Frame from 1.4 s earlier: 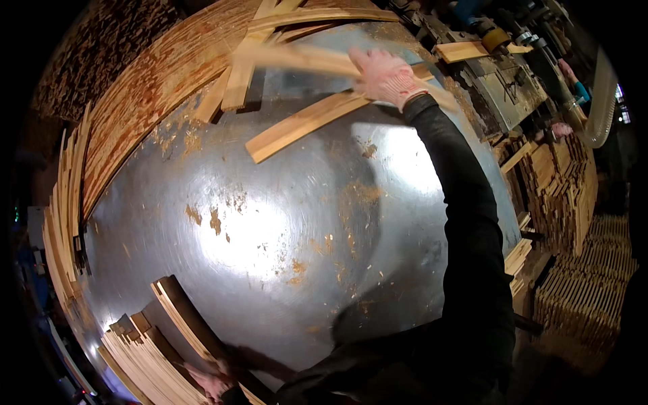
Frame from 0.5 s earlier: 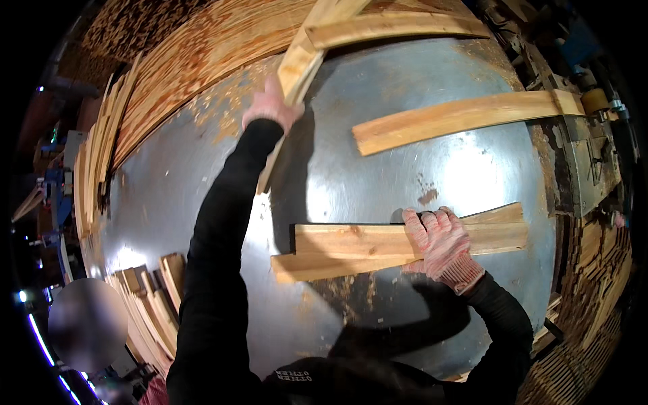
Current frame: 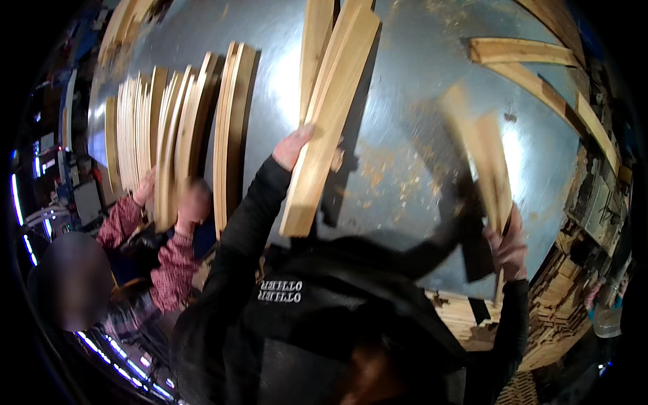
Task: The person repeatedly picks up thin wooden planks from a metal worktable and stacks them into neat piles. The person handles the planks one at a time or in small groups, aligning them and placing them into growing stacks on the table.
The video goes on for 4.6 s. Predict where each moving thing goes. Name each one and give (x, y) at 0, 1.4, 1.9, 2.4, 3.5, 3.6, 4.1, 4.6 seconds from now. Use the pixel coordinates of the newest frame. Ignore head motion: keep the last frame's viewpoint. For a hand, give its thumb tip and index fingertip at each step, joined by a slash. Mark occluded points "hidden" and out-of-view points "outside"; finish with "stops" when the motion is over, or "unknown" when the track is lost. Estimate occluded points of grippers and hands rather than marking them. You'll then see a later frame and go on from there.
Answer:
bunch of pale wooden planks: (486, 167) (253, 220) (209, 230) (212, 216) (178, 160) (170, 168) (181, 151) (233, 104)
small bunch of wooden planks: (329, 111) (297, 136) (244, 149) hidden (180, 131) stops
left hand: (308, 123)/(333, 133) (288, 203)/(304, 197) (244, 212)/(248, 202) (316, 194)/(275, 162) (257, 166)/(252, 139) (269, 171)/(266, 141) (259, 157)/(280, 142) (257, 169)/(258, 152)
right hand: (480, 218)/(502, 188) (335, 143)/(341, 133) (312, 131)/(318, 124) (358, 144)/(362, 129) (290, 122)/(305, 113) (286, 120)/(299, 113) (319, 64)/(296, 81) (248, 119)/(265, 105)

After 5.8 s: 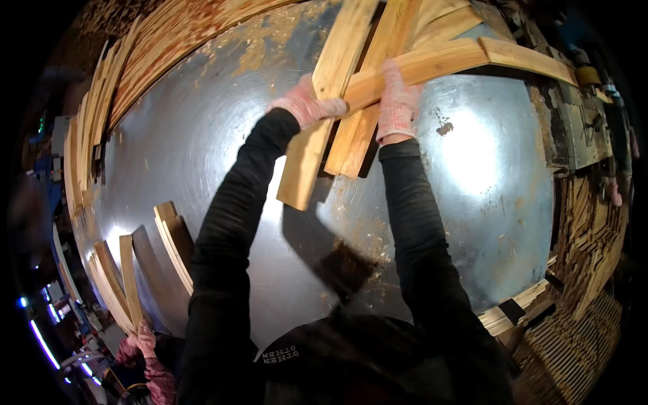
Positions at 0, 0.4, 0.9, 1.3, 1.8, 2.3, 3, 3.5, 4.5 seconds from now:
thin pale wooden plank: (329, 81) (316, 164) (220, 302) (181, 264) (176, 302) (176, 302) hidden hidden hidden
stack of thin wooden planks: (370, 101) (370, 101) (370, 101) (370, 101) (370, 101) (262, 211) (204, 236) (180, 249) (180, 249)
thin orange-brown plank: (420, 68) (357, 197) (338, 264) (368, 236) (363, 240) (315, 243) hidden hidden hidden
bunch of thin wooden planks: hidden hidden hidden hidden (441, 73) (441, 73) (301, 93) (309, 208) (475, 142)
small bunch of wooden planks: hidden (378, 26) (378, 26) (378, 26) (378, 26) (378, 26) (378, 26) (378, 26) (398, 30)
left hand: (342, 108)/(330, 84) (334, 232)/(314, 213) (232, 257)/(195, 239) (198, 290)/(186, 287) (295, 230)/(283, 215) (273, 243)/(270, 236) (246, 286)/(221, 269) (191, 284)/(160, 286) (374, 56)/(341, 33)
right hand: (388, 64)/(413, 72) (345, 178)/(353, 154) (296, 295)/(295, 266) (348, 221)/(388, 169) (344, 232)/(369, 183) (300, 236)/(318, 191) (291, 128)/(294, 68) (345, 201)/(342, 188) (449, 236)/(497, 222)

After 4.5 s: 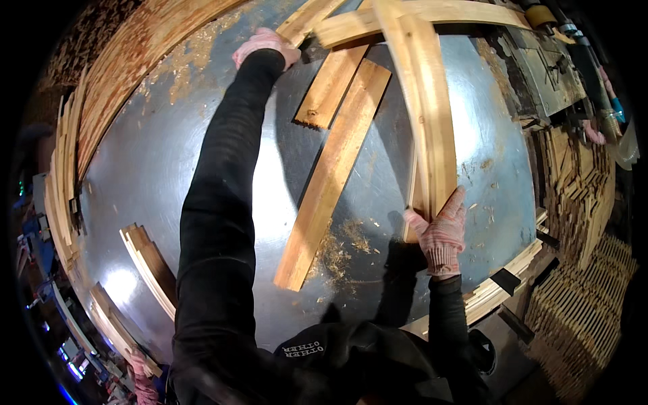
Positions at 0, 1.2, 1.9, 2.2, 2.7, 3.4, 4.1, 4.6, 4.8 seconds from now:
stack of thin wooden planks: (150, 268) (150, 268) (150, 268) (150, 268) (150, 268) (181, 302) (180, 311) (173, 314) (173, 314)
bunch of thin wooden planks: (425, 111) (445, 221) (309, 224) (252, 274) (178, 310) (180, 304) hidden hidden hidden
small bunch of wooden planks: (309, 18) (335, 72) (247, 339) (215, 310) (156, 355) (167, 325) hidden hidden hidden
thin wooden plank: hidden hidden hidden hidden (278, 188) (278, 188) (278, 188) (249, 239) (239, 265)
left hand: (294, 51)/(259, 38) (339, 119)/(284, 72) (278, 341)/(290, 314) (261, 301)/(262, 279) (186, 347)/(183, 332) (199, 329)/(205, 322) (178, 333)/(169, 330) (216, 309)/(225, 298) (243, 307)/(252, 292)
right hand: (414, 217)/(465, 191) (444, 331)/(466, 300) (332, 296)/(323, 277) (279, 311)/(282, 297) (222, 338)/(216, 322) (211, 338)/(207, 304) (224, 334)/(217, 306) (238, 292)/(249, 254) (212, 234)/(202, 188)

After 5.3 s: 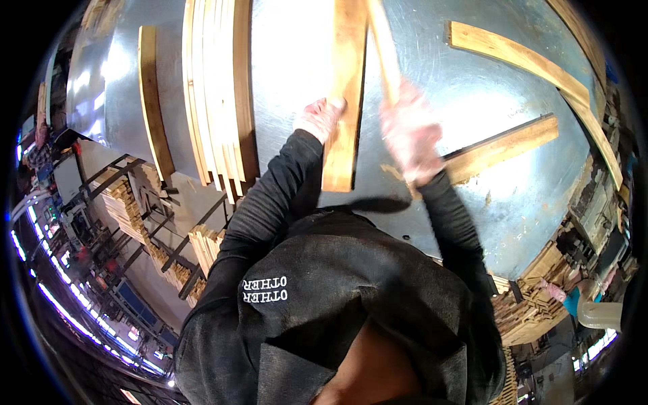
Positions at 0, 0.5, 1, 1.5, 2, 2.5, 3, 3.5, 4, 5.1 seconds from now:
stack of thin wooden planks: (218, 86) (218, 86) (218, 86) (218, 86) (218, 86) (224, 65) (228, 79) stops
thin wooden plank: (346, 91) (315, 74) (321, 46) (322, 49) (340, 46) (252, 60) hidden hidden hidden hidden
rough-edged wooden plank: (491, 152) (491, 152) (491, 152) (500, 156) (348, 41) hidden hidden hidden hidden hidden
thin wooden plank: (390, 71) (315, 52) (322, 40) (327, 39) hidden hidden hidden hidden hidden hidden
thin wooden plank: (526, 58) (508, 34) (388, 59) (376, 63) (326, 42) hidden hidden hidden hidden hidden
pair of wooden planks: hidden hidden (537, 52) (537, 52) (537, 52) (517, 34) (465, 64) (418, 80) (399, 69) (369, 34)
thin orange-brown plank: hidden hidden hidden hidden hidden hidden hidden (575, 79) (577, 86) (362, 38)
left hand: (340, 99)/(345, 98) (326, 109)/(319, 96) (325, 96)/(344, 103) (360, 113)/(355, 100) (359, 128)/(305, 99) (263, 148)/(229, 127) (364, 116)/(348, 93) (425, 123)/(419, 114) (402, 104)/(399, 100) (356, 105)/(354, 97)
right hand: (381, 102)/(388, 86) (453, 35)/(440, 4) (358, 135)/(348, 113) (479, 155)/(514, 158) (348, 74)/(355, 60) (526, 56)/(553, 37) (479, 79)/(464, 77) (509, 43)/(539, 69) (530, 85)/(527, 64) (523, 81)/(537, 55)

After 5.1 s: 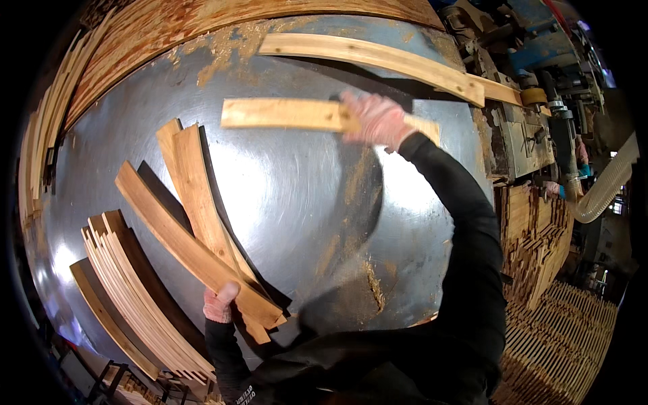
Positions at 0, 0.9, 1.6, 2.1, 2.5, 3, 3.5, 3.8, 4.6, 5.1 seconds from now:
stack of thin wooden planks: (137, 299) (137, 299) (137, 299) (156, 305) (157, 296) (153, 290) (31, 250) (137, 292) (150, 284) (143, 298)
pair of wooden planks: (208, 208) (245, 229) (215, 246) (213, 252) hidden hidden hidden hidden hidden hidden
thin orange-brown plank: (187, 248) (216, 294) (108, 327) (90, 318) (92, 328) stops
knotty pale plank: (329, 116) (243, 302) (192, 337) (161, 316) hidden hidden hidden hidden hidden hidden
left hand: (231, 284)/(229, 274) (245, 282)/(251, 269) (144, 343)/(126, 337) (111, 337)/(103, 337) (137, 304)/(129, 305) (127, 293)/(122, 275) unknown
right hand: (344, 139)/(342, 94) (267, 248)/(265, 233) (214, 282)/(219, 261) (204, 310)/(217, 290) (198, 309)/(211, 292) (152, 262)/(163, 228) (36, 233)/(41, 169) (130, 275)/(140, 229) (190, 298)/(195, 265) (169, 330)/(162, 304)

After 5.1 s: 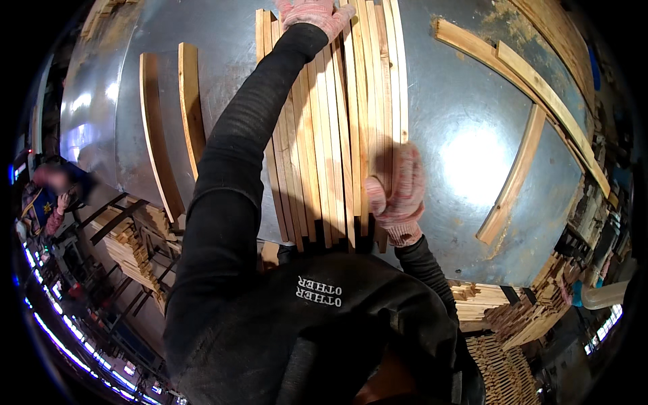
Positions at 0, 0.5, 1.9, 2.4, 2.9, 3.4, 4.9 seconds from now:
stack of thin wooden planks: (339, 127) (333, 118) (315, 184) (315, 184) (315, 184) (334, 130) (330, 55)
knotty yellowish plank: (191, 111) (191, 111) (191, 111) (191, 111) (193, 117) (175, 148) hidden
pair of thin wooden planks: hidden (464, 106) (372, 81) (235, 124) (200, 120) (178, 149) hidden
small bunch of wooden planks: hidden hidden hidden hidden (476, 46) (476, 46) (516, 33)
thin wooden plank: (516, 174) (516, 174) (516, 174) (516, 174) (516, 174) (516, 174) (560, 138)
left hand: (351, 10)/outside outside (191, 162)/(187, 136) (219, 223)/(208, 214) (230, 186)/(201, 172) (244, 155)/(237, 145) (480, 27)/(474, 2)
right hand: (367, 180)/(406, 148) (451, 142)/(423, 124) (390, 49)/(435, 18) (209, 111)/(225, 90) (191, 154)/(206, 139) (356, 167)/(379, 138) (549, 150)/(560, 135)

